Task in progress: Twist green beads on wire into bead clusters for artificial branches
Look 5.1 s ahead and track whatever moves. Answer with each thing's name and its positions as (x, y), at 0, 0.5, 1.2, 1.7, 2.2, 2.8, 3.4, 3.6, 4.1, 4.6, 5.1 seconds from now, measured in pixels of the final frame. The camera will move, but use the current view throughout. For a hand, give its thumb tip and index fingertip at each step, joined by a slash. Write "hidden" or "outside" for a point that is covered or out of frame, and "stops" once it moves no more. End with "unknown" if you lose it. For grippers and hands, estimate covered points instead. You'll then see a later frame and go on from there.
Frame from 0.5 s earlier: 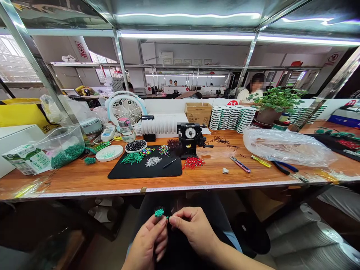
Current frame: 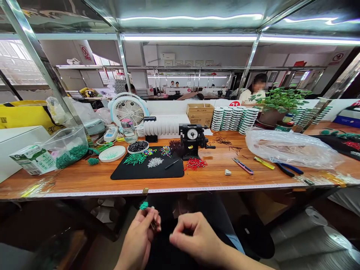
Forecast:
green bead cluster on wires: (145, 205) (158, 212) (152, 211) (150, 212) (159, 219) (150, 206) (158, 210) (163, 213) (152, 214) (149, 213) (149, 213)
left hand: (159, 208)/(158, 215) (169, 215)/(170, 222) (163, 214)/(161, 220) (162, 214)/(161, 222) (170, 219)/(168, 224) (159, 208)/(158, 217) (168, 213)/(168, 221) (170, 216)/(170, 228) (161, 215)/(158, 226) (160, 214)/(159, 222) (159, 214)/(160, 220)
right hand: (172, 234)/(173, 241) (175, 215)/(175, 223) (176, 219)/(175, 229) (176, 218)/(175, 227) (169, 226)/(167, 224) (173, 217)/(172, 225) (172, 216)/(171, 222) (173, 216)/(172, 222) (176, 231)/(178, 235) (172, 243)/(175, 245) (177, 221)/(180, 228)

